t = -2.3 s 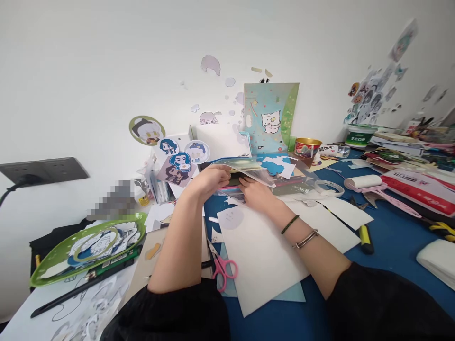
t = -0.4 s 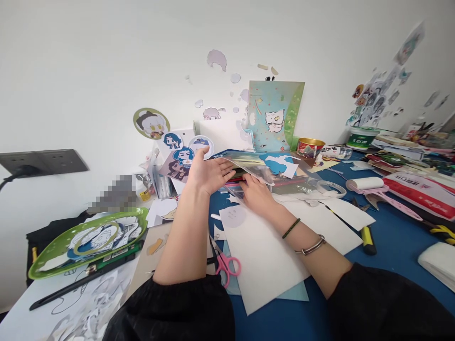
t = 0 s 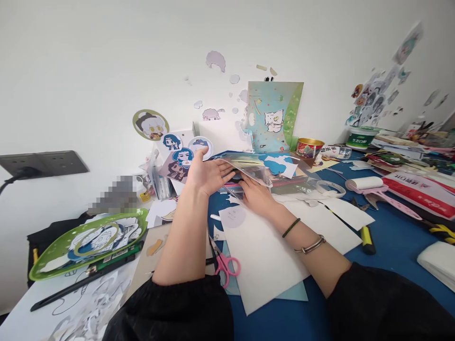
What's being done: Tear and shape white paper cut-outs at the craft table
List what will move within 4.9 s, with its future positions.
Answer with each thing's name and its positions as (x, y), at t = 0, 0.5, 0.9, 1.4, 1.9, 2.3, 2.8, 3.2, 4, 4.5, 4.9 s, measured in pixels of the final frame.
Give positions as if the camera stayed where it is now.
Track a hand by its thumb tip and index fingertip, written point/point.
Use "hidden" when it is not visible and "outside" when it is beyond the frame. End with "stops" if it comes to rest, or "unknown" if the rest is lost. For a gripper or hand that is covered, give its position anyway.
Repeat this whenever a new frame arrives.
left hand: (213, 146)/(234, 157) (212, 147)/(233, 158) (212, 146)/(233, 155) (214, 143)/(237, 147) (209, 142)/(235, 150) (205, 142)/(233, 153) (203, 140)/(230, 155) (202, 141)/(228, 154) (202, 142)/(232, 155) (204, 141)/(233, 153) (211, 147)/(233, 155)
right hand: (246, 193)/(239, 185) (247, 194)/(239, 183) (246, 194)/(239, 184) (247, 196)/(239, 184) (244, 190)/(243, 168) (244, 191)/(239, 177) (243, 190)/(240, 172) (243, 189)/(239, 176) (247, 190)/(241, 180) (246, 192)/(240, 173) (240, 183)/(236, 172)

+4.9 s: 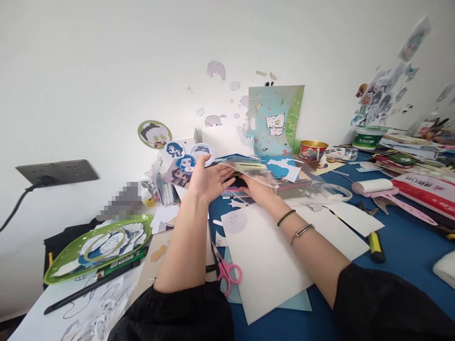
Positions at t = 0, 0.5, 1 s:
right hand: (243, 188)/(238, 176) (247, 178)/(244, 177) (247, 174)/(244, 174)

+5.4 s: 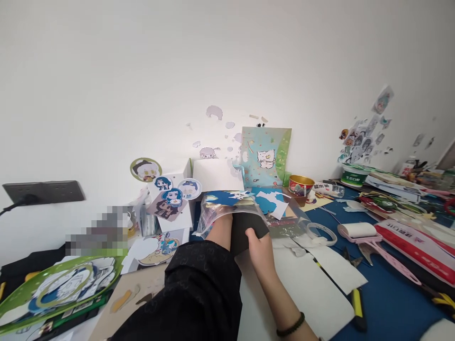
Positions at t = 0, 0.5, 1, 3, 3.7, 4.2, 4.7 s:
black paper sheet: (247, 229) (252, 236) (263, 257) (243, 254) stops
right hand: (249, 231)/(245, 234) (265, 232)/(263, 220) (286, 255)/(287, 249) (271, 249)/(280, 238) (215, 233)/(222, 220) (210, 235)/(217, 221) (210, 235)/(218, 220)

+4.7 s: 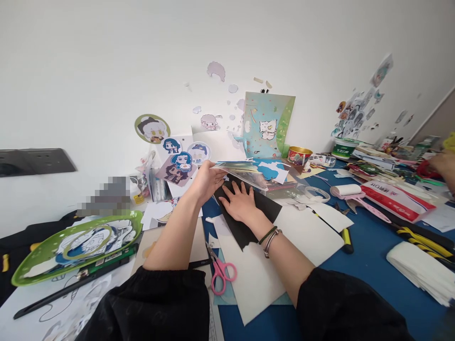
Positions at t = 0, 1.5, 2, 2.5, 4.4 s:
black paper sheet: (248, 212) (254, 232) (245, 248) stops
right hand: (220, 196)/(224, 185) (241, 259)/(236, 227) unknown

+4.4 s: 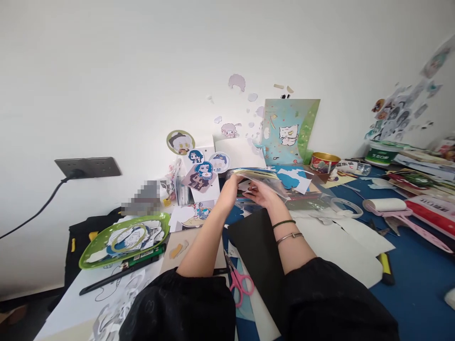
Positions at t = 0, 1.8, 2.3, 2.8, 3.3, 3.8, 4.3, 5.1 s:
clear plastic bag of colored paper: (256, 181) (242, 178) (246, 180) (250, 182) (253, 184) (257, 187) (253, 197) (253, 197)
black paper sheet: (259, 254) (259, 254) (259, 254) (259, 254) (259, 254) (259, 254) (287, 276) (269, 239)
white paper cut-out scrap: hidden (220, 188) (195, 209) (196, 190) (316, 193) (309, 192) (328, 194) (335, 220)
right hand: (247, 180)/(249, 183) (248, 186)/(246, 190) (221, 199)/(216, 202) (223, 185)/(220, 184) (323, 205)/(324, 202) (322, 207)/(322, 204) (332, 210)/(334, 207) (343, 245)/(341, 241)

